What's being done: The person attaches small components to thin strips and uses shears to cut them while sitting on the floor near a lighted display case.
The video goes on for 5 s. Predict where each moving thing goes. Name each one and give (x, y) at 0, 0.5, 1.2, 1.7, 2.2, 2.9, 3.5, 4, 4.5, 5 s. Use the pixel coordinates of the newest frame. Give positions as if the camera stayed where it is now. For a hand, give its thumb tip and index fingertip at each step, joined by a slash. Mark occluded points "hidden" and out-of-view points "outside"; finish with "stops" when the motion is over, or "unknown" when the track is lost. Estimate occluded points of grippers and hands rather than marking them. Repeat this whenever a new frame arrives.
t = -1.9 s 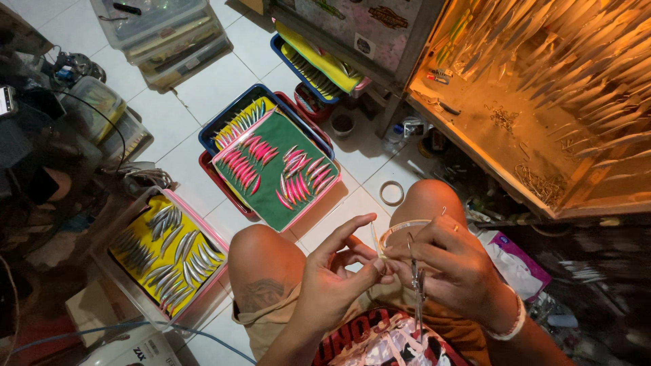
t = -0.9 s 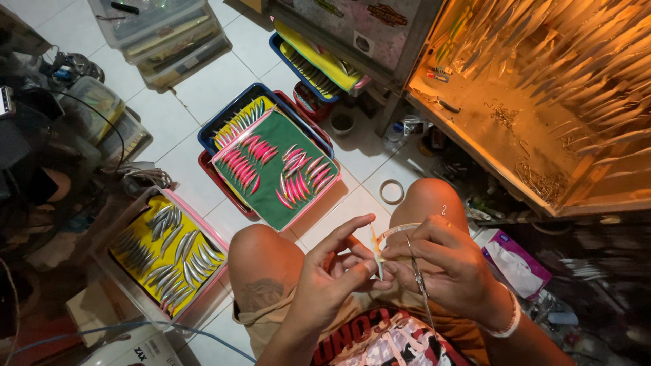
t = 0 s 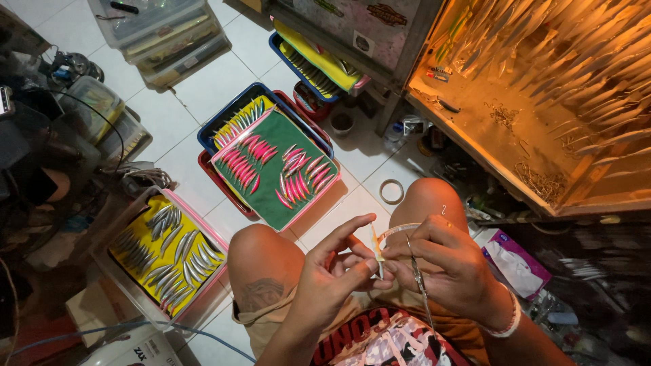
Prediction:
small metal scissors: (418, 279) (419, 278) (434, 271) (433, 263) (442, 249) (396, 275) (406, 267) (432, 253) (463, 258) (470, 248)
pale fishing lure with tape stripes: (377, 249) (378, 250) (379, 250) (379, 251) (368, 236) (374, 240) (371, 235) (376, 237) (375, 240) (358, 228)
left hand: (375, 262)/(373, 217) (374, 261)/(373, 219) (380, 270)/(375, 222) (381, 267)/(374, 221) (371, 250)/(357, 207) (378, 255)/(362, 213) (377, 251)/(359, 208) (381, 254)/(365, 210) (377, 254)/(364, 209) (363, 243)/(343, 201)
right hand: (389, 267)/(388, 253) (391, 268)/(386, 251) (394, 260)/(392, 252) (393, 258)/(389, 251) (405, 238)/(428, 209) (373, 300)/(405, 288) (398, 290)/(404, 307) (395, 249)/(415, 253) (424, 239)/(436, 247) (424, 226)/(437, 208)

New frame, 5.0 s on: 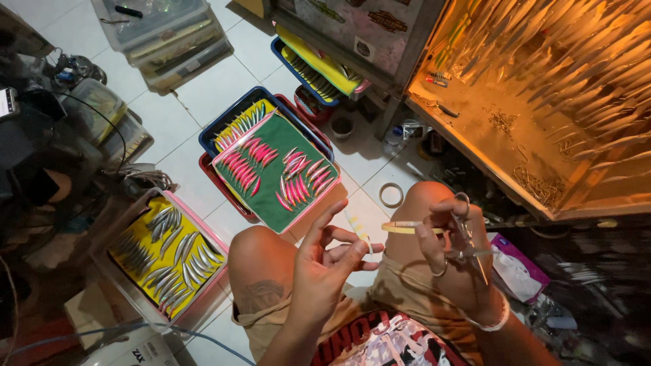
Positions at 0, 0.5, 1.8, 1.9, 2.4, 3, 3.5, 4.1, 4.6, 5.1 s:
small metal scissors: (469, 249) (455, 268) (434, 275) (434, 275) (431, 275) (415, 279) (417, 282) stops
pale fishing lure with tape stripes: (359, 229) (366, 233) (371, 236) (371, 236) (371, 235) (375, 240) stops
left hand: (364, 243)/(344, 202) (375, 255)/(353, 204) (377, 257)/(361, 207) (379, 257)/(361, 207) (379, 256)/(362, 207) (384, 266)/(365, 211) (383, 262)/(362, 207) (374, 260)/(364, 209) stops
right hand: (423, 227)/(437, 210) (413, 244)/(427, 227) (400, 254)/(415, 229) (400, 251)/(415, 228) (398, 252)/(412, 230) (390, 268)/(387, 250) (390, 264)/(391, 252) stops

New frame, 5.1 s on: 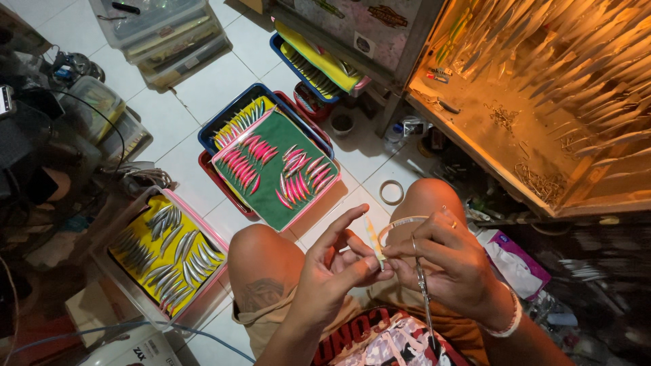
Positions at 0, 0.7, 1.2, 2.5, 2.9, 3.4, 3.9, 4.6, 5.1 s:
thin masking tape roll: (406, 232) (403, 237) (406, 238) (401, 223) (401, 223) (396, 220) (404, 223) (406, 235) (405, 241)
small metal scissors: (421, 279) (432, 273) (448, 266) (394, 272) (395, 266) (403, 249) (419, 239) (453, 234) (429, 279)
pale fishing lure with tape stripes: (374, 239) (376, 243) (378, 245) (360, 233) (360, 235) (362, 233) (369, 237) (358, 228) (361, 230)
left hand: (374, 259)/(366, 209) (379, 262)/(368, 213) (379, 265)/(370, 215) (360, 240)/(344, 210) (363, 244)/(347, 213) (364, 241)/(345, 210) (370, 248)/(357, 215) (358, 237)/(345, 202) (363, 239)/(351, 203)
right hand: (389, 260)/(389, 253) (398, 263)/(390, 249) (397, 256)/(393, 250) (372, 305)/(399, 281) (369, 290)/(405, 268) (401, 276)/(398, 296) (381, 249)/(372, 246) (417, 226)/(428, 205) (397, 254)/(412, 236)

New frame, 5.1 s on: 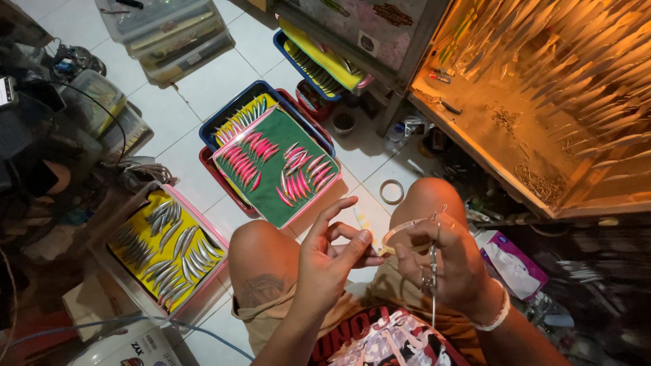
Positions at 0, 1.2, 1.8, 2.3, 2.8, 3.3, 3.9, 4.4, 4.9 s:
thin masking tape roll: (409, 237) (409, 236) (410, 236) (410, 237) (409, 239) (398, 216) (406, 216) stops
small metal scissors: (432, 274) (428, 273) (433, 274) (440, 269) (438, 266) (417, 263) (394, 264) (396, 261) (399, 262)
pale fishing lure with tape stripes: (365, 226) (373, 230) (375, 230) (374, 230) (369, 230) (352, 220) (359, 223) stops
left hand: (367, 234)/(355, 198) (380, 255)/(360, 202) (377, 252)/(362, 201) (374, 241)/(362, 200) (371, 236)/(359, 203) (354, 225)/(337, 197) (361, 231)/(342, 201) (362, 232)/(341, 204) (360, 234)/(339, 206)
right hand: (401, 250)/(416, 231) (396, 252)/(414, 233) (400, 252)/(417, 229) (405, 251)/(422, 224) (403, 249)/(422, 224) (406, 259)/(413, 254) (369, 295)/(406, 278) (374, 272)/(415, 263) (378, 273)/(413, 272)

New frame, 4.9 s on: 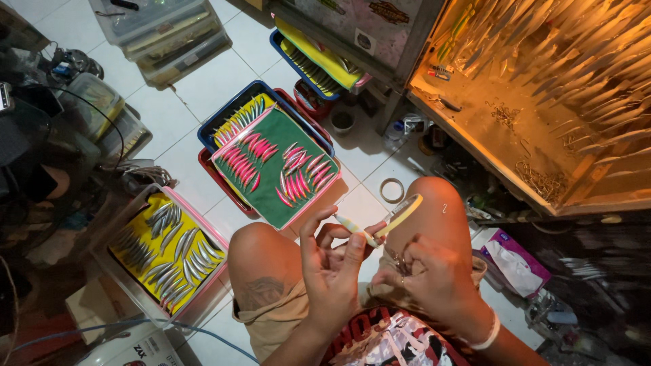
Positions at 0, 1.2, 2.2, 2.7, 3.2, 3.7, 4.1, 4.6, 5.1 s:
thin masking tape roll: (401, 216) (377, 208) (381, 220) (375, 215) (373, 214) (375, 220) (341, 226) (339, 225) (357, 224)
small metal scissors: (399, 263) (431, 251) (445, 259) stops
pale fishing lure with tape stripes: (355, 229) (350, 217) (377, 231) (384, 228) (394, 228) (497, 170) hidden hidden hidden
small S-shaped wire hook: (445, 208) (445, 208) (432, 207) (400, 218) hidden hidden hidden hidden hidden
left hand: (358, 238)/(336, 210) (351, 224)/(331, 198) (380, 242)/(376, 230) (386, 246)/(385, 234) (390, 242)/(389, 230) (371, 232)/(371, 224) (327, 225)/(330, 223) (324, 224)/(328, 223) (340, 223)/(344, 222)
right hand: (377, 276)/(413, 274) (433, 265)/(440, 238) (427, 216)/(429, 206) (403, 229)/(399, 219) (412, 224)/(412, 215) (521, 157)/(519, 154) outside outside outside

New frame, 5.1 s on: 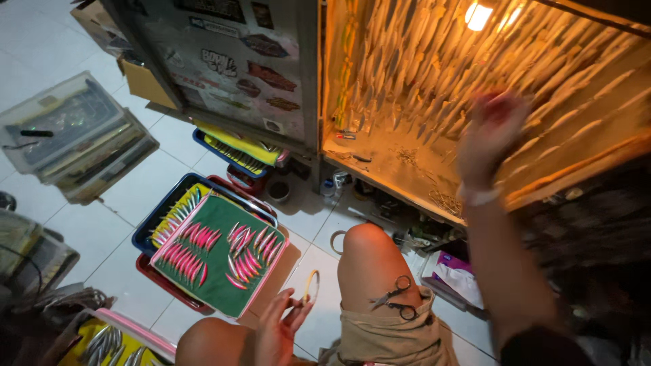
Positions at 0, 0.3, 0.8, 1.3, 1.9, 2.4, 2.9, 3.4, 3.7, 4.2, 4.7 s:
thin masking tape roll: (311, 289) (327, 280) (370, 254) (370, 256) (370, 256) (370, 256) (370, 256) (370, 256) (370, 256) (360, 277) (347, 301)
plain pale fishing lure: hidden hidden hidden hidden hidden (410, 73) (336, 285) (290, 289) (292, 285) (307, 305) (305, 326)
left hand: (287, 296)/(292, 293) (300, 274)/(312, 270) (331, 265)/(337, 261) (335, 275)/(339, 281) (304, 295)/(310, 308) (318, 296)/(322, 300) (341, 292)/(338, 268) (290, 284)/(298, 281) (292, 284)/(293, 270) (309, 306)/(302, 278) (308, 334)/(310, 302)
right hand: (479, 95)/(495, 98) (331, 267)/(329, 263) (368, 238)/(364, 236) (402, 115)/(403, 98) (409, 31)/(407, 31) (421, 38)/(418, 41) (343, 278)/(338, 266) (404, 177)/(402, 173) (383, 195)/(383, 191) (358, 277)/(359, 269) (342, 328)/(337, 318)

